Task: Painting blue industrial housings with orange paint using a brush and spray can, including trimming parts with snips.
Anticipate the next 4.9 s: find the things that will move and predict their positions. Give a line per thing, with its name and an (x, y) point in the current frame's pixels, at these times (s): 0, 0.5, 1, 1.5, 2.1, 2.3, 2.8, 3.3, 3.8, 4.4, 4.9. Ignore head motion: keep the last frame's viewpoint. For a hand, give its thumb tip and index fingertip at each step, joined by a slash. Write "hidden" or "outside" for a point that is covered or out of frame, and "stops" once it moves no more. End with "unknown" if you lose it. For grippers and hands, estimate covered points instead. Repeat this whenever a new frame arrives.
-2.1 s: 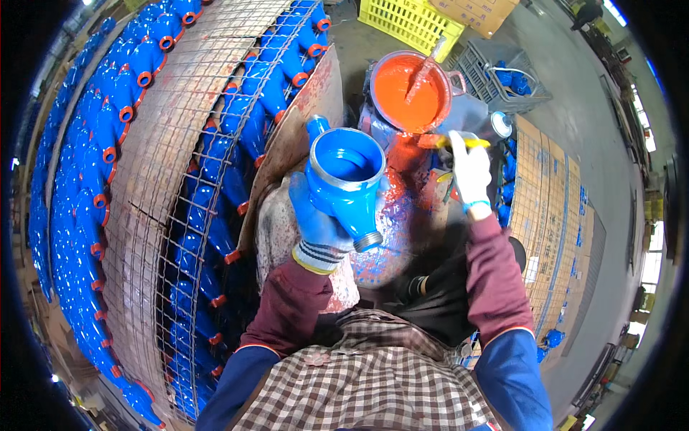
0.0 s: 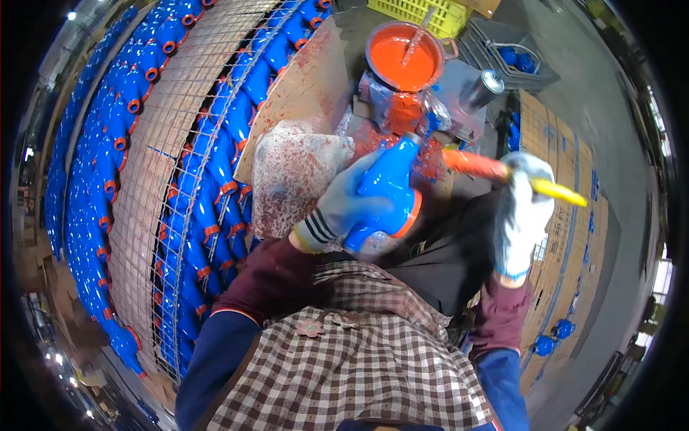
yellow-handled paintbrush: (512, 175) (481, 168) (463, 173) (514, 158) (496, 191) (504, 212) (456, 167) (515, 185) (488, 183) (507, 222) (441, 258)
blue metal housing: (385, 196) (400, 203) (409, 223) (414, 216) (414, 213) (406, 215) (397, 242) (393, 183) (392, 177) (373, 158) (370, 164)
left hand: (390, 193)/(395, 160) (401, 228)/(403, 173) (353, 188)/(415, 196) (416, 230)/(428, 183) (410, 233)/(423, 186) (399, 247)/(412, 176) (375, 249)/(424, 210) (394, 206)/(390, 158) (391, 199)/(395, 188) (357, 139)/(375, 130) (343, 139)/(365, 137)
right hand: (512, 167)/(516, 159) (466, 170)/(461, 159) (470, 179)/(457, 171) (506, 150)/(506, 139) (471, 190)/(483, 181) (487, 212)/(502, 205) (474, 168)/(467, 152) (526, 185)/(528, 175) (489, 174)/(493, 169) (503, 222)/(514, 216) (425, 273)/(436, 270)

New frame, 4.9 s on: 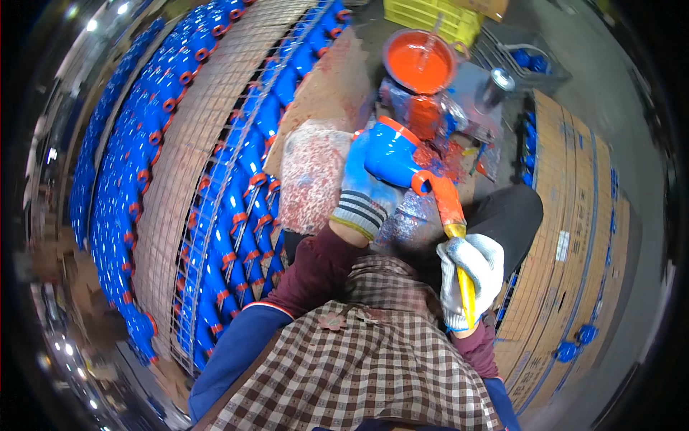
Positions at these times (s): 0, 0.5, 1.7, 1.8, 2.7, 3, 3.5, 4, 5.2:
yellow-handled paintbrush: (456, 237) (478, 222) (558, 349) (554, 349) (551, 245) (517, 152) (527, 81) (492, 91) (509, 71)
spray can: (493, 88) (493, 88) (493, 88) (493, 88) (493, 88) (493, 88) (492, 94) (471, 125) (487, 85)
blue metal housing: (390, 156) (161, 272) hidden hidden hidden hidden hidden hidden hidden
blue metal housing: (566, 351) (566, 351) (566, 351) (566, 351) (472, 212) (411, 145) (394, 146) (396, 135) (397, 148)
left hand: (363, 132)/(384, 132) (169, 277)/(146, 256) (144, 147)/(135, 133) (152, 140)/(145, 123) (493, 238)/(500, 181) (361, 102)/(399, 98) (328, 94)/(372, 79) (329, 96)/(375, 82) (351, 103)/(365, 94)
right hand: (442, 254)/(451, 247) (475, 229)/(486, 225) (546, 358)/(551, 350) (546, 358)/(549, 351) (529, 243)/(549, 247) (530, 165)/(523, 141) (509, 72)/(521, 73) (461, 110)/(487, 85) (516, 79)/(515, 73)

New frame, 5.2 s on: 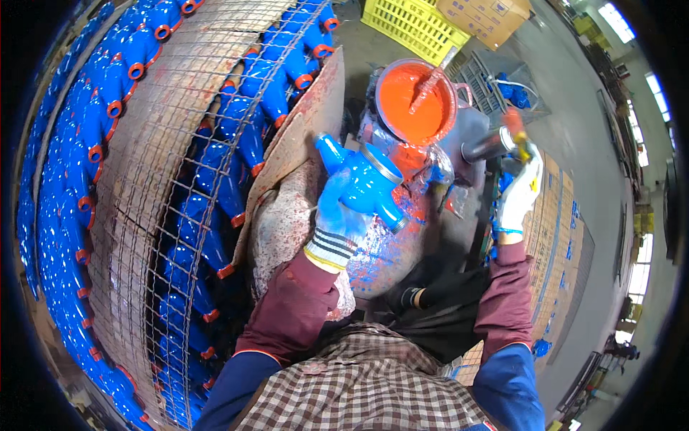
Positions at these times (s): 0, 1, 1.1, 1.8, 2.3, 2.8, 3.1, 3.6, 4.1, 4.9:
yellow-handled paintbrush: (521, 142) (502, 218) (505, 248) (495, 336) (496, 313) (506, 242) (484, 240) (496, 274) (505, 242) (510, 276)
blue metal housing: (364, 181) (363, 216) (378, 243) (394, 238) (379, 245) (380, 244) (383, 251) (381, 262) (400, 261) (396, 252)
left hand: (340, 170)/(353, 150) (393, 268)/(374, 207) (412, 299)/(402, 252) (426, 312)/(417, 252) (362, 262)/(436, 273) (406, 316)/(413, 264) (404, 314)/(416, 270) (390, 293)/(415, 274) (418, 273)/(457, 273) (418, 314)/(436, 275)
right hand: (527, 156)/(525, 143) (528, 226)/(514, 211) (510, 244)/(512, 230) (471, 328)/(490, 330) (487, 321)/(505, 311) (490, 244)/(497, 234) (469, 248)/(462, 240) (503, 275)/(502, 265) (512, 244)/(500, 236) (488, 276)/(499, 271)

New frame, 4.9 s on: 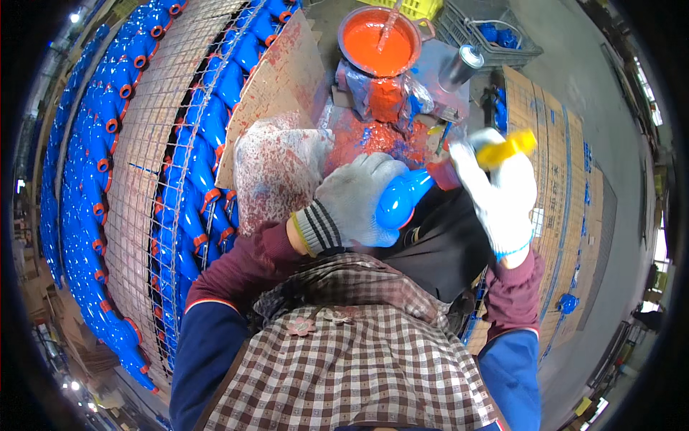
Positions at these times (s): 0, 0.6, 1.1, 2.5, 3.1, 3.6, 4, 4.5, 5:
yellow-handled paintbrush: (481, 159) (433, 153) (489, 178) (496, 253) (511, 179) (479, 196) (525, 215) (490, 69) (461, 113)
spray can: (461, 67) (461, 67) (461, 67) (461, 67) (461, 67) (461, 67) (461, 67) (459, 68) (421, 119)
blue metal housing: (401, 200) (375, 238) (371, 173) (375, 182) (383, 184) (383, 167) (366, 140) (319, 51) (349, 70)
left hand: (394, 224)/(403, 174) (380, 222)/(403, 201) (376, 202)/(359, 158) (379, 211)/(376, 203) (380, 206)/(396, 213) (376, 196)/(378, 188) (374, 178)/(359, 142) (349, 78)/(307, 31) (361, 94)/(331, 48)
right hand: (455, 162)/(465, 155) (458, 149)/(448, 133) (508, 168)/(505, 161) (434, 253)/(464, 198) (522, 195)/(518, 174) (429, 232)/(445, 221) (484, 224)/(492, 148) (456, 62)/(487, 61) (406, 150)/(424, 119)

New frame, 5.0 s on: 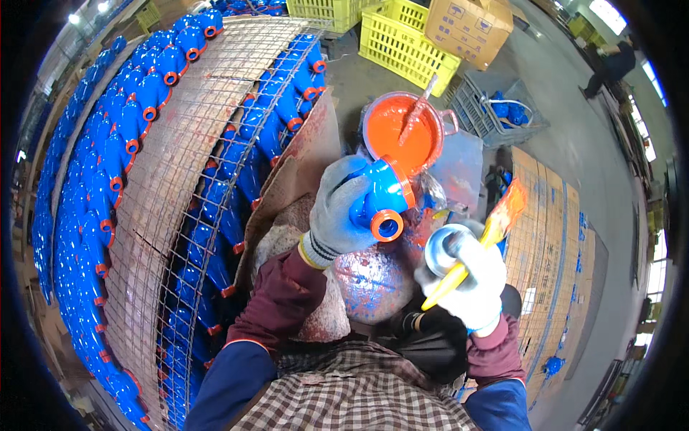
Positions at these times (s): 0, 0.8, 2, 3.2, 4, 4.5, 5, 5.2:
yellow-handled paintbrush: (480, 246) (502, 162) (486, 349) (475, 284) (547, 354) (544, 361) (564, 353) (543, 337)
spray can: (444, 252) (475, 162) stops
blue metal housing: (382, 196) (367, 189) (442, 310) (116, 359) hidden hidden hidden hidden
blue metal housing: (552, 365) (552, 365) (552, 365) (552, 365) (552, 365) (547, 369) (527, 331) (484, 316)
left hand: (388, 215)/(370, 177) (385, 213)/(351, 171) (436, 316)/(454, 310) (126, 356)/(98, 340) unknown
right hand: (424, 276)/(445, 249) (474, 157)/(498, 147) (471, 354)/(490, 351) (496, 289)/(483, 264) (537, 359)/(545, 351) (538, 371)/(540, 363) (548, 350)/(557, 353) (519, 339)/(536, 338)

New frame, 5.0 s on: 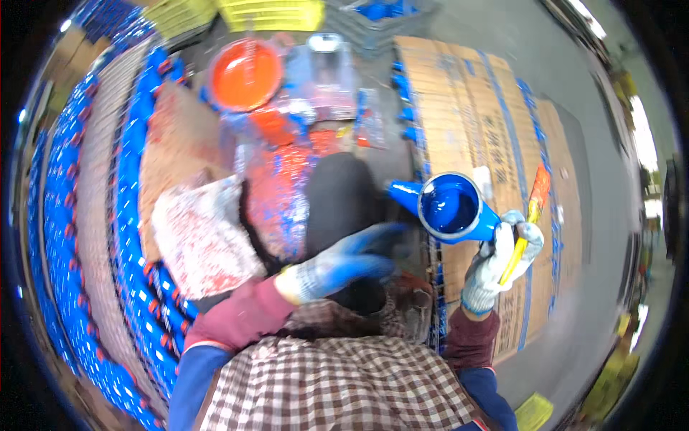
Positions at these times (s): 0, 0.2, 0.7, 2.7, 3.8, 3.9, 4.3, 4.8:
yellow-handled paintbrush: (527, 226) (437, 203) (308, 102) (348, 172) (306, 246) (297, 261) (292, 269) (323, 201)
blue metal housing: (450, 209) (315, 198) (170, 162) (189, 265) (241, 245) (233, 236) (224, 232) (227, 245)
left hand: (388, 270)/(407, 233) (313, 231)/(320, 159) (165, 169)/(180, 140) (173, 259)/(180, 243) (284, 253)/(233, 222) (283, 250)/(224, 211) (226, 238)/(236, 195) (201, 223)/(270, 210)
right hand: (500, 228)/(517, 229) (399, 216)/(425, 207) (319, 91)/(317, 84) (347, 191)/(354, 155) (276, 236)/(281, 232) (275, 258)/(277, 251) (282, 281)/(285, 271) (326, 209)/(334, 187)

